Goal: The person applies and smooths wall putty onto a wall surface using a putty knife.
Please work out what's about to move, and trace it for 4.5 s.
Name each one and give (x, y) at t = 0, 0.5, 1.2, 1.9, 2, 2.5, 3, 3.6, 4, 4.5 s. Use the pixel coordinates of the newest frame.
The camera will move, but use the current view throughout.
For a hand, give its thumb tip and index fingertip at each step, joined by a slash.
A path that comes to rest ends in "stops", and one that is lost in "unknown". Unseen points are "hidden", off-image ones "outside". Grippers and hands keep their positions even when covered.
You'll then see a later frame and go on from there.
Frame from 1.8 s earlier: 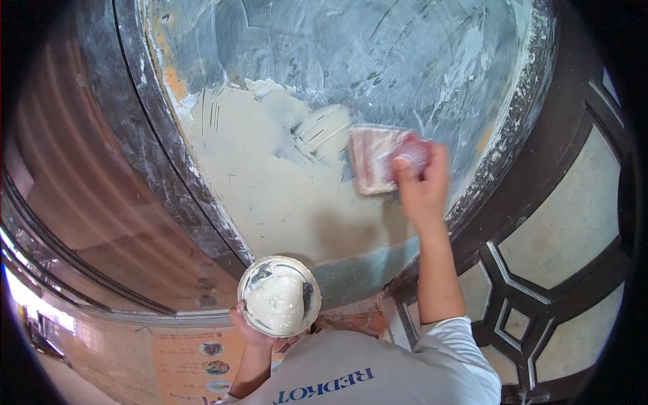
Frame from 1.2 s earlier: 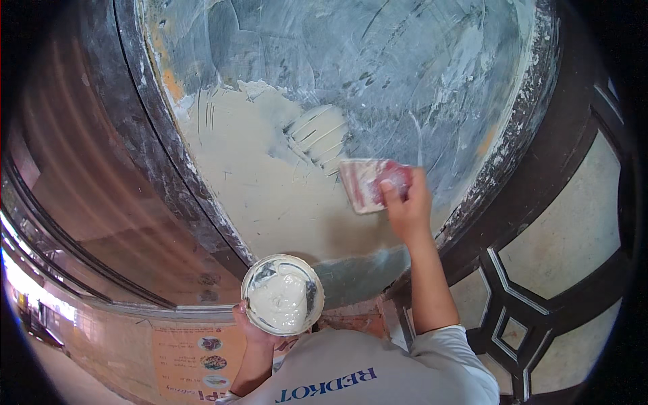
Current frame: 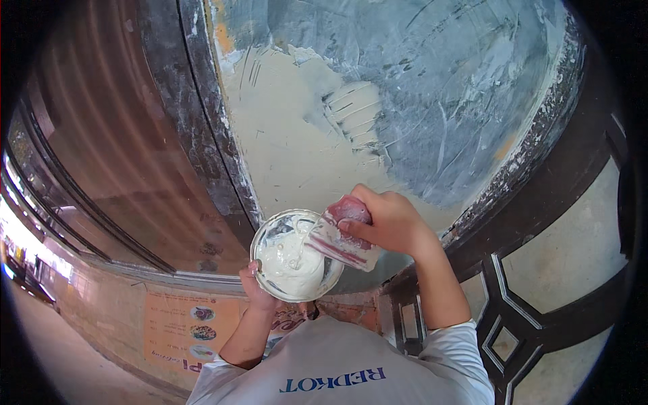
red plastic putty knife: (342, 235) (324, 251) (368, 216) (408, 156) (393, 170) (425, 168) (379, 173) (375, 138) (348, 139) (395, 103)
round tub of white putty: (297, 255) (294, 260) (291, 240) (298, 269) (294, 268) (295, 272) (298, 272) (292, 273) (290, 274) (286, 278)
left hand: (249, 262)/(276, 238) (246, 264)/(270, 242) (239, 247)/(268, 222) (255, 271)/(287, 249) (251, 272)/(282, 250) (254, 275)/(280, 255) (255, 277)/(280, 256) (250, 277)/(278, 255) (249, 281)/(278, 257) (246, 282)/(272, 259)
right hand: (345, 227)/(356, 205) (328, 239)/(337, 216) (365, 216)/(383, 198) (411, 160)/(423, 158) (400, 169)/(414, 164) (425, 169)/(433, 168) (400, 171)/(412, 161) (394, 134)/(405, 123) (367, 135)/(381, 121) (394, 112)/(408, 107)

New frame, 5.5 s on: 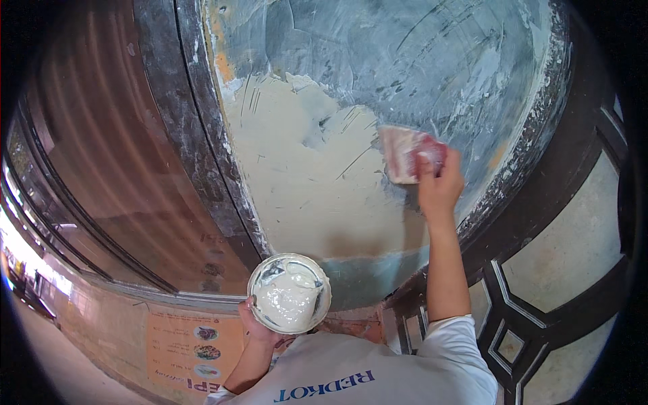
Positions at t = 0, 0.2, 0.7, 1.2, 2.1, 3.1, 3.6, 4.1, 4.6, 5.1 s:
red plastic putty knife: (411, 154) (362, 194) (424, 156) (355, 237) (382, 247) (395, 238) (371, 245) (341, 253) (356, 244) (350, 250)
round tub of white putty: (289, 294) (291, 292) (290, 294) (286, 279) (308, 267) (354, 270) (342, 275) (299, 271) (282, 275) (292, 274)
left hand: (248, 298)/(274, 278) (249, 296)/(275, 277) (249, 299)/(275, 278) (241, 287)/(270, 261) (265, 285)/(281, 254) (350, 301)/(330, 265) (320, 286)/(318, 260) (256, 273)/(282, 254) (242, 274)/(267, 254) (245, 280)/(270, 256)
right hand: (406, 164)/(418, 159) (392, 186)/(403, 175) (424, 162)/(431, 161) (368, 230)/(377, 223) (392, 241)/(395, 232) (406, 235)/(405, 217) (384, 242)/(382, 230) (362, 276)/(353, 265) (374, 263)/(367, 248) (359, 233)/(352, 221)

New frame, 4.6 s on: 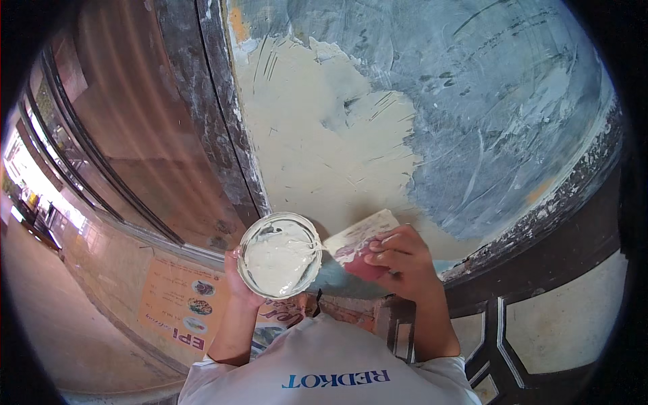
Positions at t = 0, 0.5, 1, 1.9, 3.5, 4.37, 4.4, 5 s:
red plastic putty knife: (362, 246) (357, 248) (353, 260) (363, 236) (412, 204) (432, 152) (441, 145) (394, 136)
round tub of white putty: (279, 255) (290, 257) (294, 251) (290, 250) (293, 261) (298, 271) (295, 271) (283, 271)
left hand: (238, 246)/(270, 230) (240, 253)/(272, 233) (245, 251)/(272, 231) (243, 248)/(276, 230) (248, 254)/(280, 238) (255, 263)/(284, 248) (253, 264)/(282, 249) unknown
right hand: (376, 270)/(373, 254) (371, 232)/(367, 217) (368, 253)/(361, 234) (382, 238)/(380, 221) (430, 203)/(442, 200) (429, 169)/(434, 158) (437, 161)/(444, 149) (410, 142)/(423, 128)

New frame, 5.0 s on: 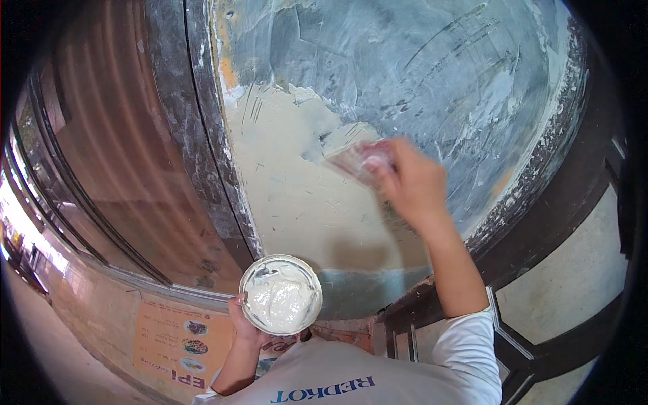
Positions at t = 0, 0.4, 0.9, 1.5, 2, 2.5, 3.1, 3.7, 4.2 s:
red plastic putty knife: (361, 160) (398, 132) (333, 160) (384, 146) (386, 129) (342, 93) (291, 65) (289, 110) (393, 115)
round tub of white putty: (277, 295) (269, 296) (257, 295) (248, 293) stops
right hand: (375, 163)/(385, 150) (394, 135)/(409, 126) (358, 147)/(374, 132) (390, 139)/(407, 133) (388, 127)/(407, 118) (351, 83)/(375, 67) (297, 60)/(313, 37) (310, 106)/(330, 85) (387, 124)/(403, 118)

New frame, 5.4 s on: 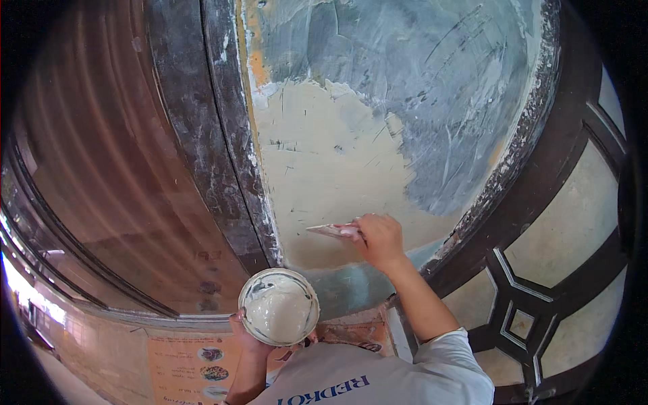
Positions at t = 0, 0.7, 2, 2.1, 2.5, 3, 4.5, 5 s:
red plastic putty knife: (339, 231) (435, 191) (400, 249) (406, 265) (392, 247) (395, 248) (401, 260) (383, 267)
round tub of white putty: (278, 307) (272, 311) (297, 308) (298, 308) (315, 302) (330, 301) (368, 282) (363, 303)
left hand: (238, 312)/(262, 291) (233, 315)/(255, 293) (255, 309)/(279, 292) (257, 309)/(281, 291) (275, 301)/(300, 284) (291, 299)/(315, 282) (336, 289)/(342, 271) (335, 315)/(338, 293)
right hand: (359, 220)/(370, 210) (439, 195)/(443, 194) (406, 251)/(415, 247) (411, 261)/(413, 260) (394, 246)/(401, 239) (400, 247)/(408, 241) (403, 246)/(394, 240) (389, 253)/(382, 250)

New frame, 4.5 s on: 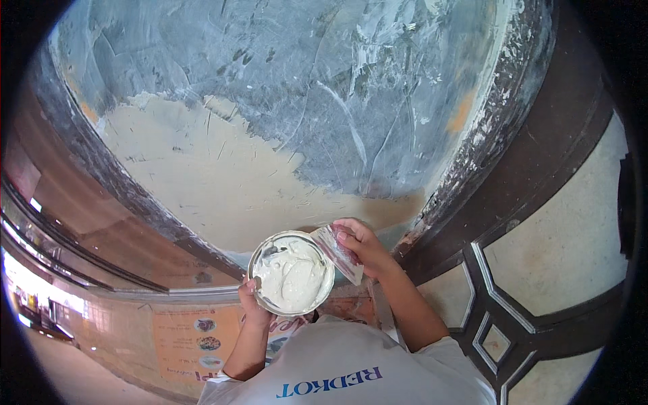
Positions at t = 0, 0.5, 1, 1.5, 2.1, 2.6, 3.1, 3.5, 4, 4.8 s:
red plastic putty knife: (338, 250) (321, 256) (307, 258) (241, 287) (215, 276) (300, 266) (351, 235) (346, 230) (349, 229) (343, 236)
round tub of white putty: (291, 273) (287, 295) (241, 300) (205, 289) (207, 297) (240, 299) (258, 311) (257, 319) (259, 326) (262, 330)
left hand: (247, 280)/(267, 258) (248, 305)/(265, 280) (202, 310)/(223, 287) (179, 308)/(187, 277) (188, 315)/(197, 278) (206, 301)/(227, 284) (218, 311)/(243, 294) (218, 321)/(241, 304) (219, 330)/(243, 311) (220, 336)/(243, 316)
right hand: (339, 234)/(333, 226) (325, 240)/(322, 235) (315, 243)/(317, 230) (266, 302)/(244, 292) (231, 306)/(209, 298) (310, 268)/(306, 259) (350, 234)/(359, 231) (348, 232)/(358, 227) (352, 229)/(358, 225) (350, 234)/(353, 229)

